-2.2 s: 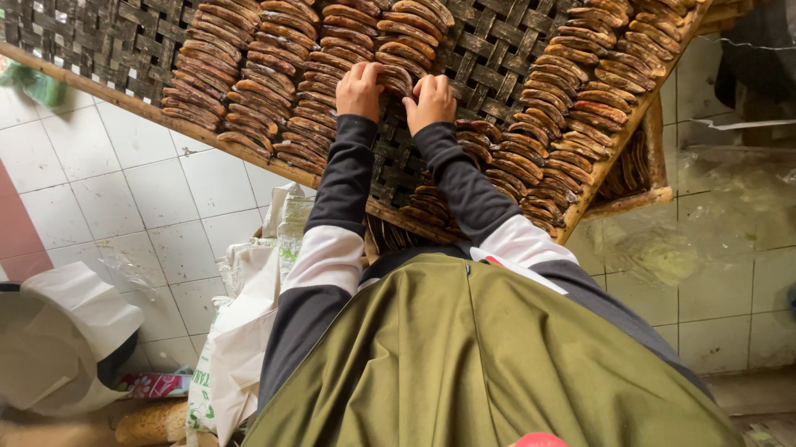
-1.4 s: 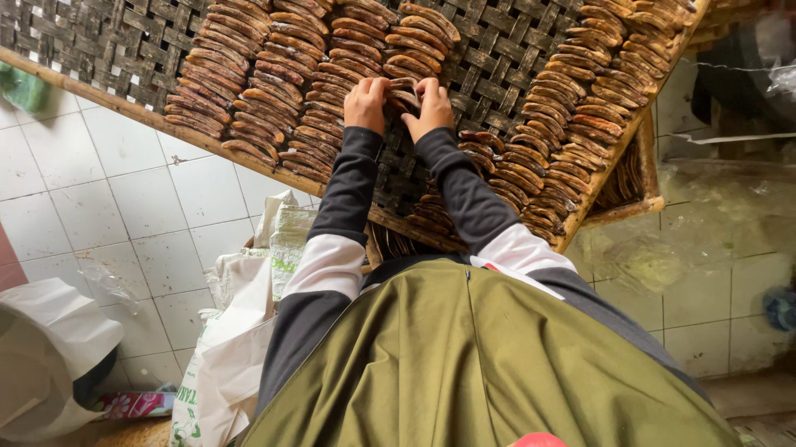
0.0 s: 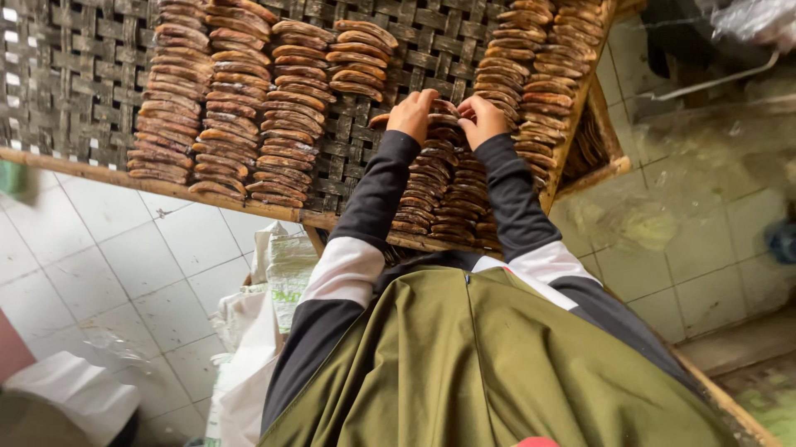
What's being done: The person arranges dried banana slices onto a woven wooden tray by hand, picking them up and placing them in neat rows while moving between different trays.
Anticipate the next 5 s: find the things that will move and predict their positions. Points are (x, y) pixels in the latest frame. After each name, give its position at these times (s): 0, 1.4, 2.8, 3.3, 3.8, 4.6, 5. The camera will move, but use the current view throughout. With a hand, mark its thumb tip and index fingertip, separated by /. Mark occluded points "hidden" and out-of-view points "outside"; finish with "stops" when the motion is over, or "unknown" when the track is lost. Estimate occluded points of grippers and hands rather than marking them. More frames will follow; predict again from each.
small bunch of dried banana slices: (438, 114) (406, 99) hidden hidden hidden hidden hidden
small bunch of dried banana slices: (358, 78) (358, 78) (351, 75) (350, 77) (357, 127) (385, 128) (389, 142)
left hand: (428, 119)/(434, 95) (391, 108)/(387, 82) (359, 131)/(353, 117) (358, 131)/(353, 118) (368, 118)/(363, 118) (389, 129)/(384, 120) (382, 131)/(378, 121)
right hand: (460, 119)/(462, 110) (421, 100)/(419, 94) (363, 96)/(370, 79) (359, 99)/(364, 73) (379, 134)/(376, 124) (449, 96)/(454, 95) (425, 86)/(423, 81)

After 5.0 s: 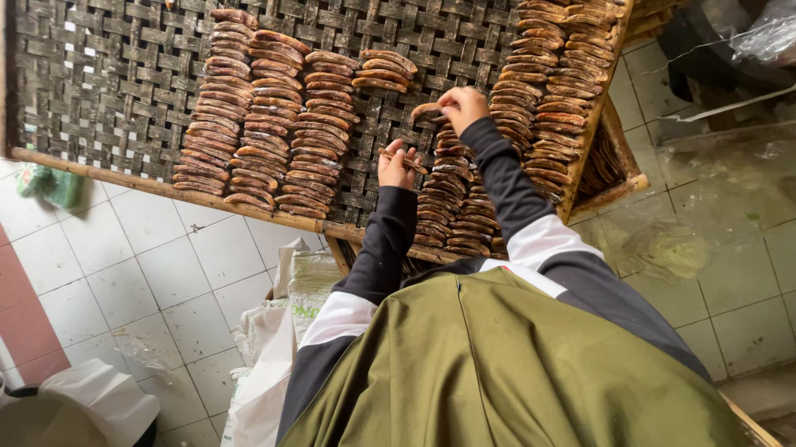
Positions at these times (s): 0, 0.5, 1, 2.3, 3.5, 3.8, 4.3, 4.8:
small bunch of dried banana slices: (408, 160) (414, 148) (447, 95) hidden hidden hidden hidden hidden
pair of dried banana slices: (382, 79) (382, 79) (382, 79) (428, 71) (463, 86) stops
dried banana slice: (387, 66) (387, 66) (387, 66) (387, 66) (383, 64) (389, 60) (448, 50) (468, 71)
left hand: (401, 150)/(398, 141) (405, 146)/(401, 135) (396, 150)/(383, 140) (375, 174)/(365, 164) (380, 183)/(371, 172) stops
right hand: (441, 108)/(440, 103) (475, 107)/(481, 104) (457, 89)/(454, 83) (442, 72)/(447, 59) (401, 75)/(413, 62) (408, 68)/(415, 59) (472, 46)/(472, 39) (498, 72)/(494, 68)

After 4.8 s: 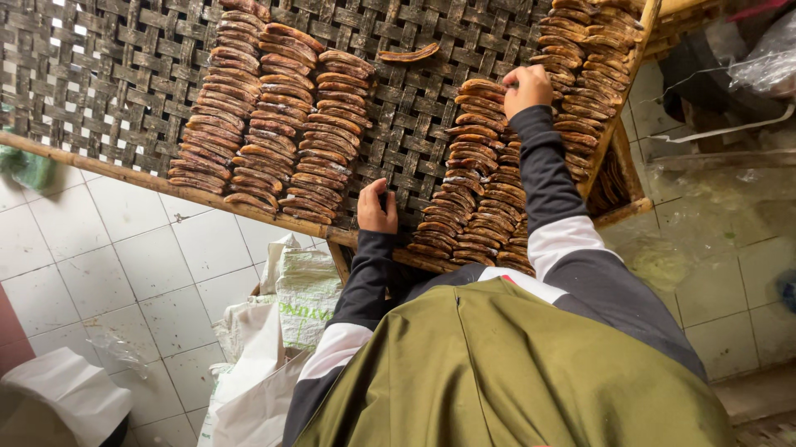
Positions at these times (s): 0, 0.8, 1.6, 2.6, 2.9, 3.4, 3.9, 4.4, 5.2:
curved dried banana slice: (409, 56) (444, 58) (482, 77) hidden hidden hidden hidden hidden hidden
left hand: (391, 192)/(382, 180) (389, 192)/(381, 180) (389, 194)/(381, 183) (307, 254)/(299, 243) (242, 273)/(235, 264) (290, 224)/(289, 204) (290, 216)/(300, 191) (291, 215)/(303, 189) (298, 216)/(316, 195)
right hand: (514, 88)/(510, 84) (467, 47)/(463, 42) (506, 74)/(510, 74) (435, 232)/(439, 230) (414, 259)/(418, 256) (339, 238)/(346, 223) (312, 215)/(324, 205) (318, 213)/(326, 207) (312, 218)/(322, 206)

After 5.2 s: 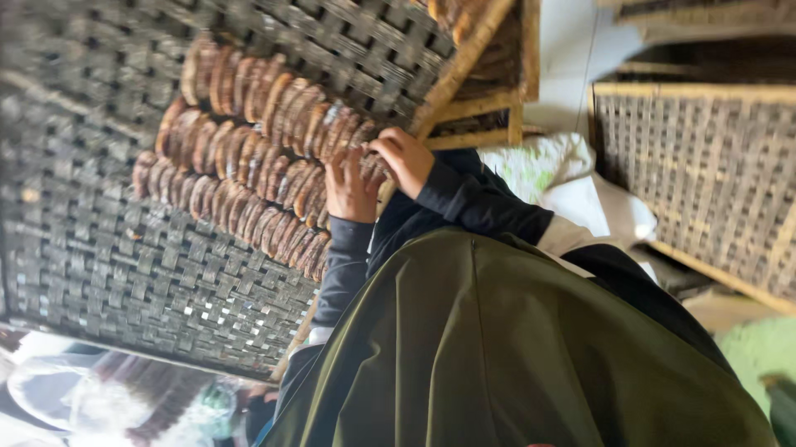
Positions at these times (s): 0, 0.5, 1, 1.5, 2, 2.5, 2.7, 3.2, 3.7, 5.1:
small bunch of dried banana slices: (372, 159) (380, 162) (371, 165) outside outside stops
dried banana slice: hidden hidden hidden (207, 74) (207, 74) (207, 74) (207, 74) (207, 74) (213, 77) (170, 7)
dried banana slice: hidden hidden hidden (187, 69) (187, 69) (187, 69) (187, 69) (187, 69) (200, 73) (158, 11)
left hand: (380, 176)/(359, 150) (381, 175)/(373, 142) (336, 199)/(315, 188) (281, 209)/(261, 204) (265, 191)/(249, 183) (267, 160)/(251, 148) (257, 159)/(241, 148) (205, 109)/(165, 86) (207, 101)/(188, 78) (206, 28)/(201, 12)
right hand: (385, 161)/(373, 146) (388, 173)/(386, 151) (370, 144)/(367, 136) outside unknown

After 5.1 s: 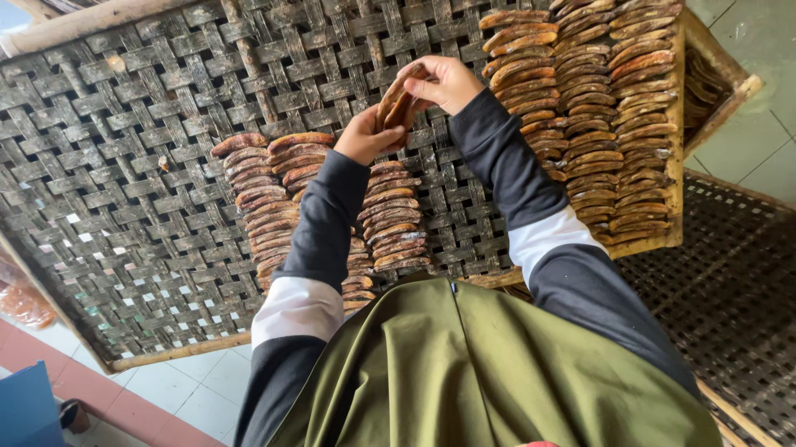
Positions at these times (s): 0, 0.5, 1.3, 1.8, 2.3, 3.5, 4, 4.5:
dried banana slice: (404, 109) (423, 65) (506, 0) (499, 5) (499, 3) (510, 2) hidden hidden
dried banana slice: (396, 104) (395, 56) (336, 104) (344, 116) (344, 117) hidden hidden hidden
dried banana slice: (388, 101) (386, 53) (324, 102) (333, 114) (334, 115) (358, 100) (426, 27) hidden
left hand: (400, 129)/(402, 114) (383, 82)/(397, 76) (334, 131)/(341, 117) (340, 142)/(347, 128) (342, 143)/(349, 128) (364, 137)/(369, 118) (378, 140)/(369, 116) (361, 198)/(355, 169)
right hand: (406, 87)/(401, 84) (431, 36)/(430, 22) outside (493, 8)/(496, 8) outside unknown

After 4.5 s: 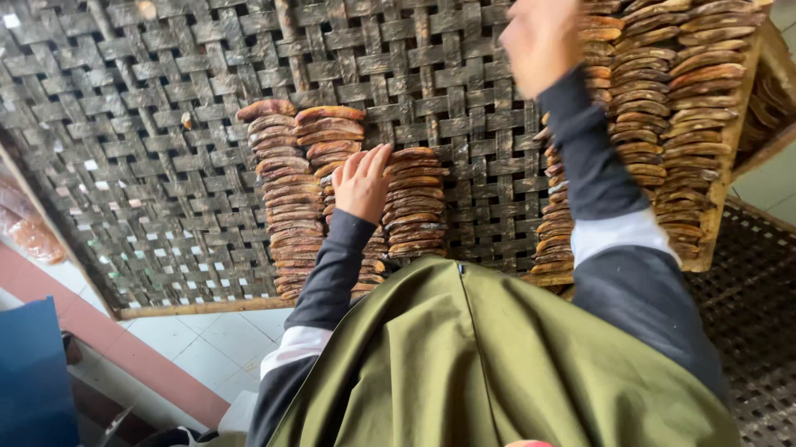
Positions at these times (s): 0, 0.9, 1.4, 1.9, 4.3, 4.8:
small bunch of dried banana slices: (412, 159) (416, 171) (385, 121) (379, 116) (408, 123) hidden
left hand: (388, 177)/(387, 146) (401, 176)/(402, 158) (385, 143)/(387, 133) (380, 138)/(381, 124) (412, 147)/(416, 127) (401, 156)/(400, 138)
right hand: (488, 68)/(491, 54) (438, 161)/(427, 157) outside (436, 130)/(457, 115) (440, 98)/(425, 85) unknown

